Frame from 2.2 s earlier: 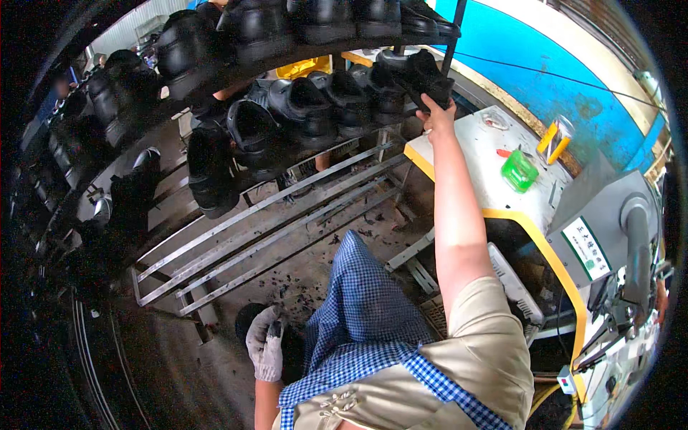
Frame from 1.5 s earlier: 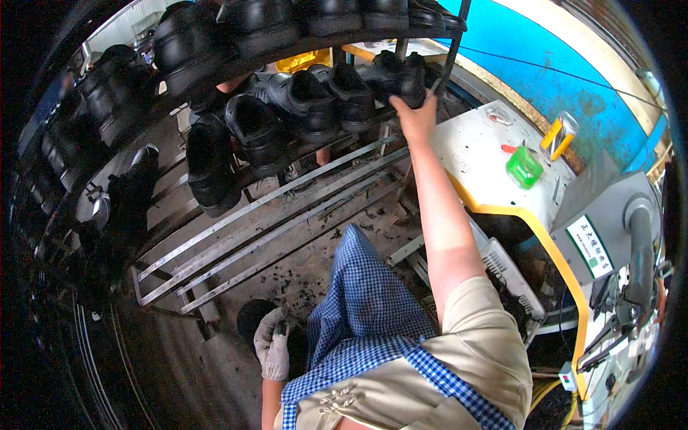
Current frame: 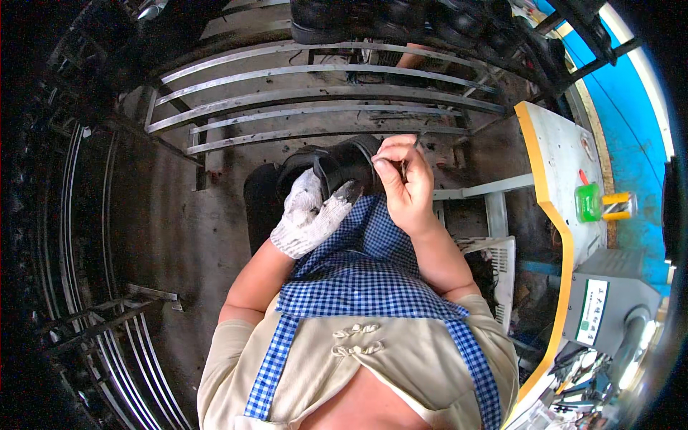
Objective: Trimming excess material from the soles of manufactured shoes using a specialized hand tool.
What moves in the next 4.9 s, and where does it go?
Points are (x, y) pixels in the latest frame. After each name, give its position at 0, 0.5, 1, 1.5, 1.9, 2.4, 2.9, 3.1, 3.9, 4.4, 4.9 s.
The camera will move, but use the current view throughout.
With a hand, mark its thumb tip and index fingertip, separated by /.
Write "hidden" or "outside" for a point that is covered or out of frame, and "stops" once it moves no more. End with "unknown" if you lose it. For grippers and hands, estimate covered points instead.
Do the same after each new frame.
black leather shoe: (333, 167) (315, 151) (317, 145) (319, 155) (287, 173) (329, 213) (332, 216) (336, 213) (309, 166) (373, 141) (550, 76)
trimming knife with yellow handle: (410, 154) hidden hidden hidden hidden (359, 228) (365, 220) (384, 200) hidden hidden hidden
left hand: (354, 190)/(357, 173) (337, 184)/(340, 164) (347, 199)/(357, 173) (239, 150)/(221, 128) (285, 165)/(263, 124) (344, 216)/(337, 165) (350, 218)/(346, 167) (350, 215)/(345, 165) (218, 142)/(231, 121) (245, 138)/(261, 121) (276, 173)/(285, 163)
right hand: (373, 163)/(378, 159) (357, 196)/(360, 197) (384, 168)/(365, 148) (391, 191)/(362, 184) (372, 179)/(368, 172) (380, 200)/(384, 195) (379, 201)/(386, 188) (385, 191)/(388, 181) (378, 231)/(390, 166) (448, 190)/(441, 160) (540, 102)/(562, 113)

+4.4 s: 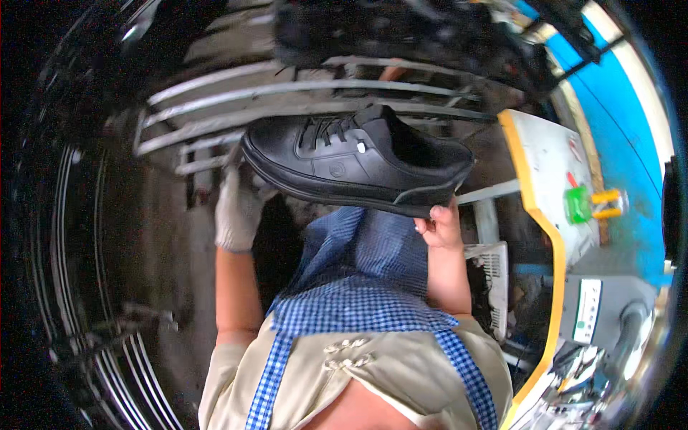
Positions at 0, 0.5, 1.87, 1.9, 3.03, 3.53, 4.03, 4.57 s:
black leather shoe: (357, 161) (536, 83) (501, 48) stops
black leather shoe: (480, 39) (480, 39) (473, 152) (446, 157) (301, 169) (307, 164) (287, 197) (280, 229)
trimming knife with yellow handle: hidden hidden (527, 190) (502, 181) hidden (375, 157) (366, 162) (356, 168)
left hand: (230, 164)/(245, 145) (263, 197)/(271, 186) (309, 208)/(305, 178) (319, 209)/(309, 172) (311, 192)/(311, 173) (343, 241)/(356, 215) (232, 184)/(211, 158) (295, 215)/(270, 161)
right hand: (434, 206)/(425, 177) (524, 111)/(547, 120) (468, 191)/(511, 148) (450, 190)/(488, 140) (335, 245)/(339, 233) (369, 203)/(356, 169) (391, 215)/(356, 196) (358, 185)/(350, 165)

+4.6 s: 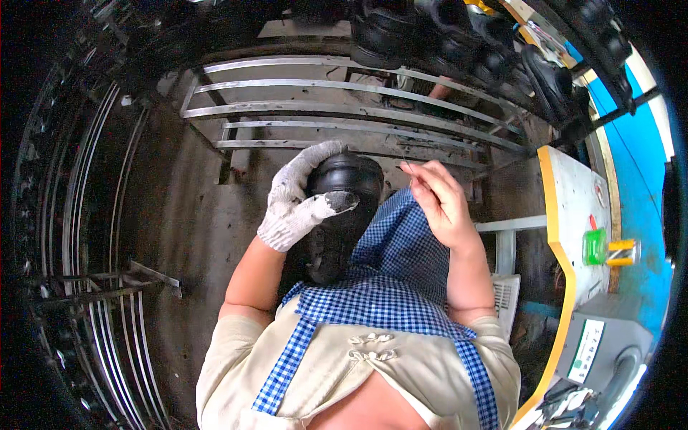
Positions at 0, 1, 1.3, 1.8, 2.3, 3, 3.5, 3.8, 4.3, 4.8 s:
black leather shoe: (342, 210) (352, 220) (353, 222) (354, 223) (359, 226) (364, 231) (358, 223) stops
trimming knife with yellow handle: (412, 172) (387, 198) (391, 202) (400, 204) (390, 228) (383, 238) (389, 206) stops
left hand: (353, 202)/(335, 148) (366, 226)/(354, 174) (366, 227)/(353, 175) (367, 229)/(356, 179) (377, 234)/(373, 186) (385, 242)/(383, 194) (369, 227)/(365, 178) (368, 228)/(361, 179) stops
right hand: (411, 188)/(406, 168) (407, 217)/(391, 200) (416, 218)/(401, 202) (423, 216)/(407, 204) (414, 223)/(401, 206) (407, 227)/(414, 219) (408, 224)/(397, 204) stops

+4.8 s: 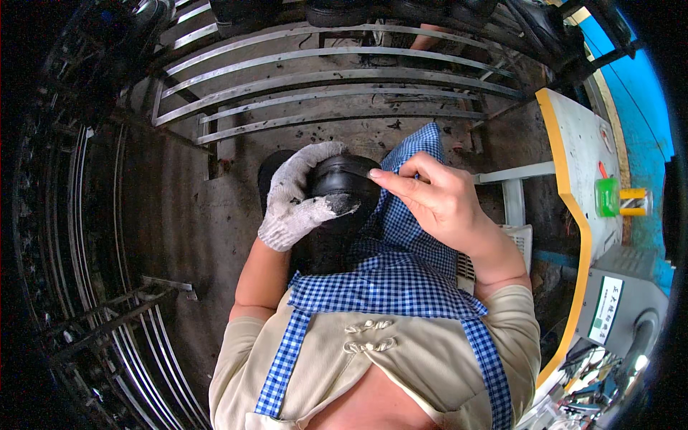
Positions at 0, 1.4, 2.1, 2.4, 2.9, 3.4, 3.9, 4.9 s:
black leather shoe: (340, 201) (337, 204) (341, 200) (341, 198) (341, 201) (296, 182) (326, 150) (545, 30)
trimming knife with yellow handle: (372, 175) (393, 175) (395, 176) (391, 174) (387, 176) (421, 180) hidden hidden
left hand: (353, 205)/(336, 151) (350, 209)/(337, 154) (353, 207)/(341, 151) (351, 204)/(341, 151) (352, 207)/(339, 151) (271, 159)/(252, 116) (219, 138)/(234, 122) (309, 171)/(314, 155)
right hand: (400, 190)/(380, 173) (429, 190)/(406, 178) (430, 190)/(410, 180) (427, 187)/(407, 177) (426, 188)/(401, 178) (398, 194)/(403, 146) (404, 203)/(400, 157) (527, 58)/(549, 64)

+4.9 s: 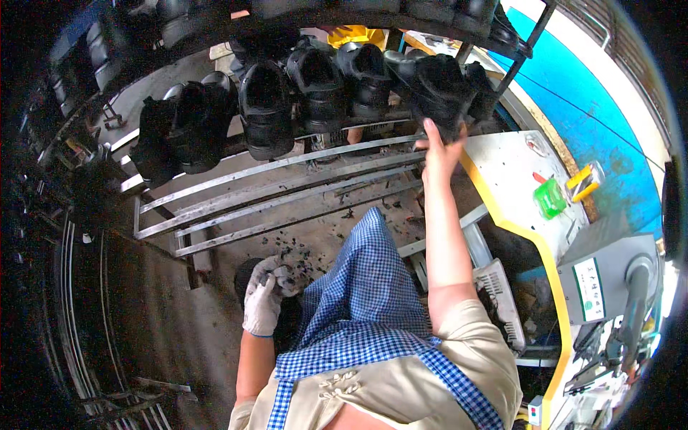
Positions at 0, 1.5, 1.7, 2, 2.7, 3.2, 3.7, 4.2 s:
black leather shoe: (435, 88) (399, 88) stops
black leather shoe: (367, 81) (329, 241) (300, 265) (290, 259) (280, 257) (278, 251) (283, 249) (256, 283)
trimming knife with yellow handle: hidden (391, 225) (346, 248) (338, 242) (333, 255) (346, 242) (354, 240) (361, 239)
left hand: (271, 274)/(273, 260) (296, 268)/(292, 240) (294, 267)/(299, 247) (304, 272)/(303, 248) (307, 272)/(306, 257) (322, 284)/(318, 256) (233, 274)/(208, 254) (263, 275)/(242, 236)
right hand: (428, 121)/(452, 115) (356, 255)/(364, 196) (329, 275)/(324, 222) (327, 259)/(316, 243) (321, 257)/(324, 251) (340, 263)/(326, 233) (359, 262)/(332, 250) (341, 249)/(336, 244)

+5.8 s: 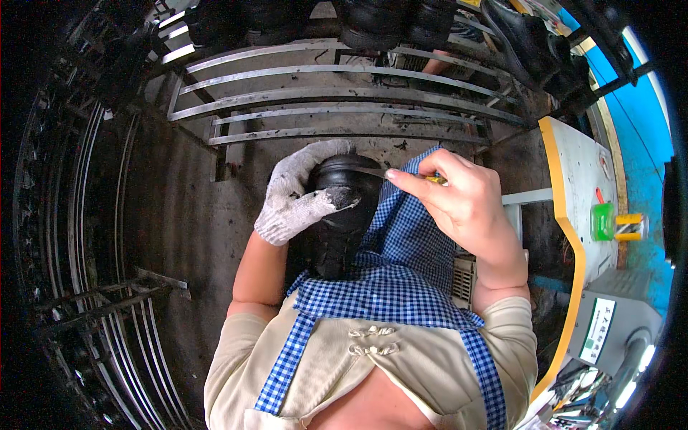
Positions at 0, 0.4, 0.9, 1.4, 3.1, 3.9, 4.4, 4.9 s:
black leather shoe: (344, 207) (342, 206) (325, 171) (376, 158) (492, 29) stops
black leather shoe: (431, 24) (431, 24) (431, 24) (431, 24) (511, 54) (377, 163) (364, 154) (358, 144)
trimming knife with yellow handle: (387, 174) (387, 161) hidden hidden hidden (435, 171) (473, 138) hidden
left hand: (354, 202)/(345, 151) (352, 203)/(344, 152) (244, 121)/(256, 110) (271, 124)/(278, 114) (343, 199)/(345, 186) (380, 184)/(386, 162) (365, 178)/(368, 151) (379, 223)/(390, 202)
right hand: (426, 194)/(400, 177) (414, 184)/(397, 162) (388, 241)/(398, 181) (450, 196)/(430, 181) (484, 99)/(547, 105) (403, 179)/(411, 146) (432, 163)/(431, 154) (421, 183)/(401, 156)

